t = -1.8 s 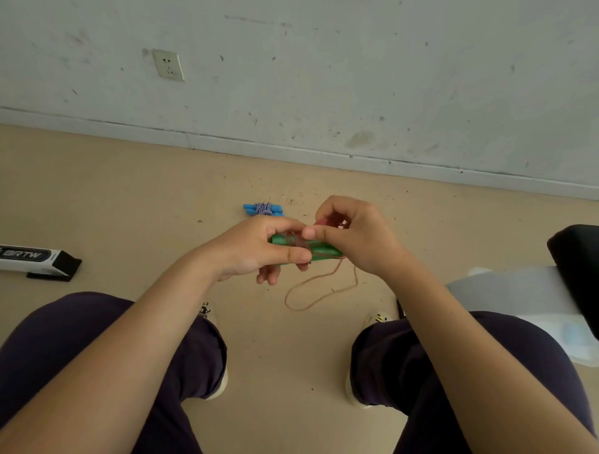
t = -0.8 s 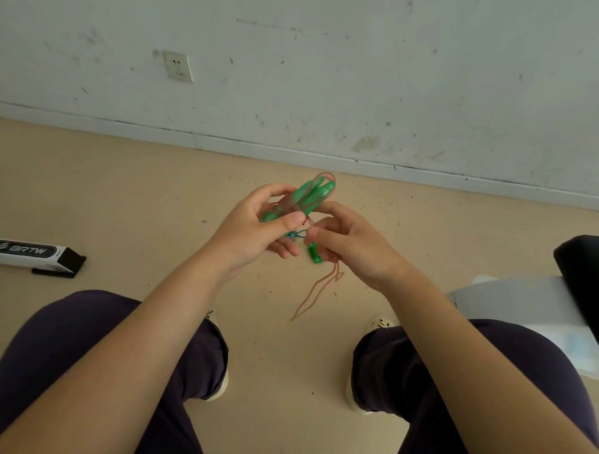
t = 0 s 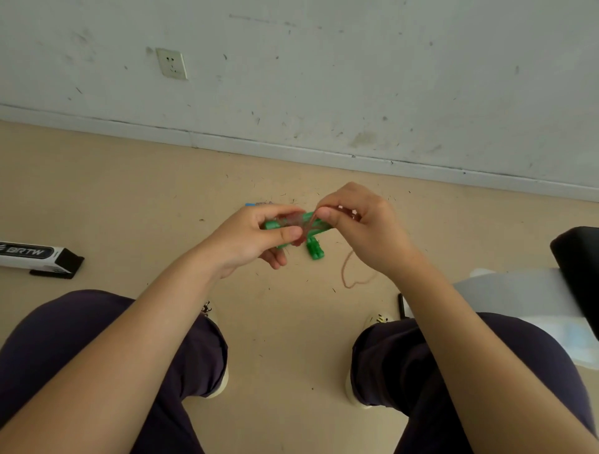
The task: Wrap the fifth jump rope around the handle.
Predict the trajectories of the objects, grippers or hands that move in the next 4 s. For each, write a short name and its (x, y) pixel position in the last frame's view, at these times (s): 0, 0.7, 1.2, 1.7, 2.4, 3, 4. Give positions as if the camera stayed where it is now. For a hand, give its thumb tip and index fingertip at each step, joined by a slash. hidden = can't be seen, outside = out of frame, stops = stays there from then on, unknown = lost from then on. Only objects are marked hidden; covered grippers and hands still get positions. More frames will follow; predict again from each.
green-handled jump rope with pink cord: (296, 225) (296, 233) (296, 233) (295, 219) (292, 201) (289, 228) (296, 230)
left hand: (298, 232)/(304, 210) (312, 239)/(312, 224) (307, 247)/(318, 202) (307, 223)/(308, 208) (293, 204)/(291, 193) (303, 236)/(307, 219) (311, 238)/(319, 208)
right hand: (319, 211)/(314, 215) (304, 214)/(304, 224) (302, 214)/(321, 216) (314, 199)/(307, 217) (307, 212)/(298, 218) (312, 225)/(315, 230) (306, 214)/(313, 224)

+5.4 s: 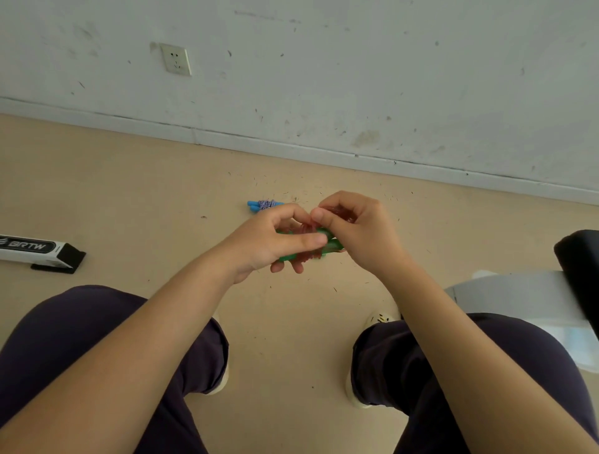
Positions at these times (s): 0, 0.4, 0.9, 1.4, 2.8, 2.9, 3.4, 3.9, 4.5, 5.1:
green-handled jump rope with pink cord: (305, 242) (302, 233) (292, 206) (287, 202) (284, 209) (289, 215) (299, 238) (302, 251) (297, 214) (283, 208)
left hand: (322, 240)/(314, 230) (318, 242)/(319, 196) (301, 204)/(301, 187) (290, 199)/(290, 186) (290, 205)/(289, 196) (299, 214)/(301, 204) (309, 245)/(320, 228) (322, 262)/(322, 251) (309, 215)/(311, 198) (290, 193)/(281, 195)
right hand: (312, 213)/(315, 220) (307, 216)/(323, 216) (307, 232)/(303, 234) (320, 216)/(310, 230) (310, 224)/(313, 240) (317, 222)/(317, 235) (310, 237)/(313, 234) (310, 244)/(326, 229) (325, 207)/(316, 215) (306, 223)/(300, 219)

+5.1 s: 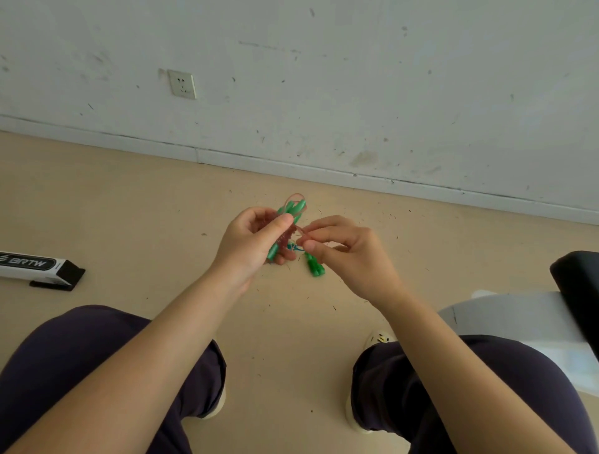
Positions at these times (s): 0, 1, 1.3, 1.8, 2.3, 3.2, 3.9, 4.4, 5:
green-handled jump rope with pink cord: (284, 230) (291, 244) (294, 245) (292, 243) (295, 254) (286, 266) (292, 265) (291, 268) (289, 260)
left hand: (290, 215)/(281, 217) (301, 230)/(300, 222) (302, 231)/(306, 215) (301, 226)/(307, 209) (305, 245)/(318, 224) (313, 252)/(311, 241) (309, 245)/(311, 241) (312, 246)/(311, 242) (302, 245)/(301, 239)
right hand: (305, 244)/(300, 241) (316, 233)/(322, 222) (315, 233)/(321, 226) (323, 224)/(325, 218) (329, 229)/(322, 224) (317, 251)/(316, 236) (323, 235)/(322, 235) (351, 206)/(345, 209) (347, 213)/(350, 226)

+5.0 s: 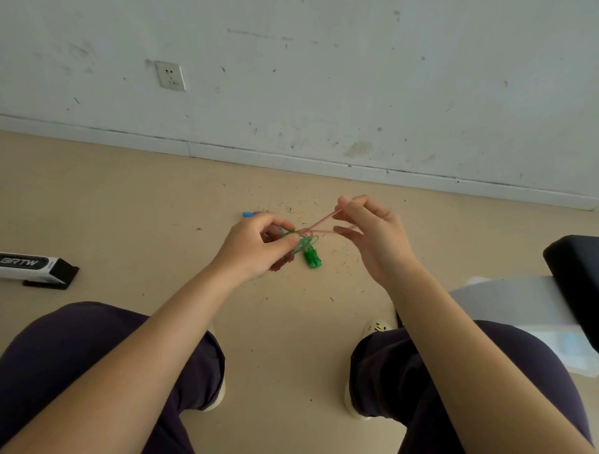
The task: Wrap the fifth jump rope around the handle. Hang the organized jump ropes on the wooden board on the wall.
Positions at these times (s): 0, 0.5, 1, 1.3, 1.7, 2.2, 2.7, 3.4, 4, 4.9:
green-handled jump rope with pink cord: (283, 251) (287, 271) (280, 271) (275, 265) (277, 266) (283, 234) (266, 233) (292, 228) (274, 199) (289, 124)
green-handled jump rope with green cord: (312, 256) (312, 256) (312, 256) (312, 256) (312, 256) (312, 256) (312, 256) (318, 230) (371, 209) (327, 135)
blue-handled jump rope with yellow cord: hidden hidden hidden hidden hidden hidden (279, 241) (304, 227) (308, 195) (303, 109)
left hand: (296, 235)/(294, 230) (320, 248)/(317, 253) (310, 246)/(300, 260) (304, 243)/(295, 255) (325, 237)/(308, 248) (307, 227)/(304, 221) (277, 233)/(271, 230) (302, 218)/(303, 226) (305, 179)/(312, 177) (305, 111)/(308, 118)
right hand: (340, 203)/(343, 215) (346, 191)/(353, 210) (351, 195)/(367, 212) (339, 199)/(352, 216) (313, 270)/(312, 253) (304, 221)/(310, 224) (310, 245)/(321, 245) (309, 215)/(308, 224) (356, 172)/(345, 182) (318, 113)/(309, 113)

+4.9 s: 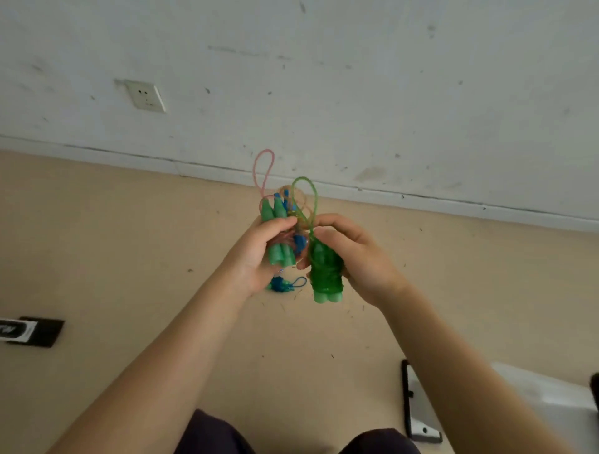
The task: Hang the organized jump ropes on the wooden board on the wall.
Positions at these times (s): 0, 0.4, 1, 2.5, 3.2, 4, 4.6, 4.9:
green-handled jump rope with pink cord: (278, 234) (252, 114) hidden hidden outside outside outside outside
blue-handled jump rope with yellow cord: (295, 222) outside hidden hidden outside hidden hidden hidden
left hand: (299, 224)/(304, 217) outside unknown

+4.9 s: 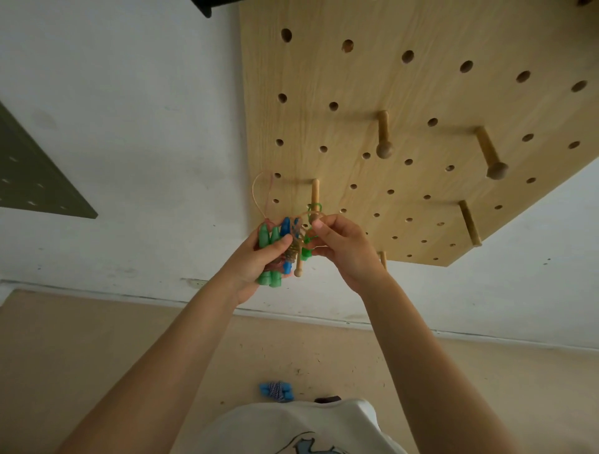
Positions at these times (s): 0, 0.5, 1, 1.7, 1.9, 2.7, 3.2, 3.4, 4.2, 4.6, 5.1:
green-handled jump rope with pink cord: (271, 255) (272, 242) (286, 231) (282, 241) (284, 255) (305, 257) (307, 260) (307, 260) hidden hidden hidden
blue-handled jump rope with yellow cord: (291, 247) (305, 256) (306, 248) (304, 237) (304, 237) (304, 237) (304, 237) (304, 237) hidden hidden hidden
left hand: (291, 238)/(293, 224) (298, 232)/(296, 217) (309, 219)/(303, 216) (292, 200)/(302, 211) (302, 215)/(314, 224) (312, 203)/(307, 206) (297, 231)/(295, 233) (285, 284)/(284, 291) (287, 395)/(282, 390) (284, 403)/(274, 384) (291, 414)/(275, 388)
right hand: (313, 224)/(314, 232) (314, 237)/(307, 236) (320, 219)/(322, 222) (326, 192)/(325, 187) (321, 192)/(319, 200) (324, 206)/(322, 207) (326, 230)/(330, 232) (335, 290)/(336, 292) (304, 394)/(308, 390) (290, 404)/(298, 394) (302, 393)/(314, 392)

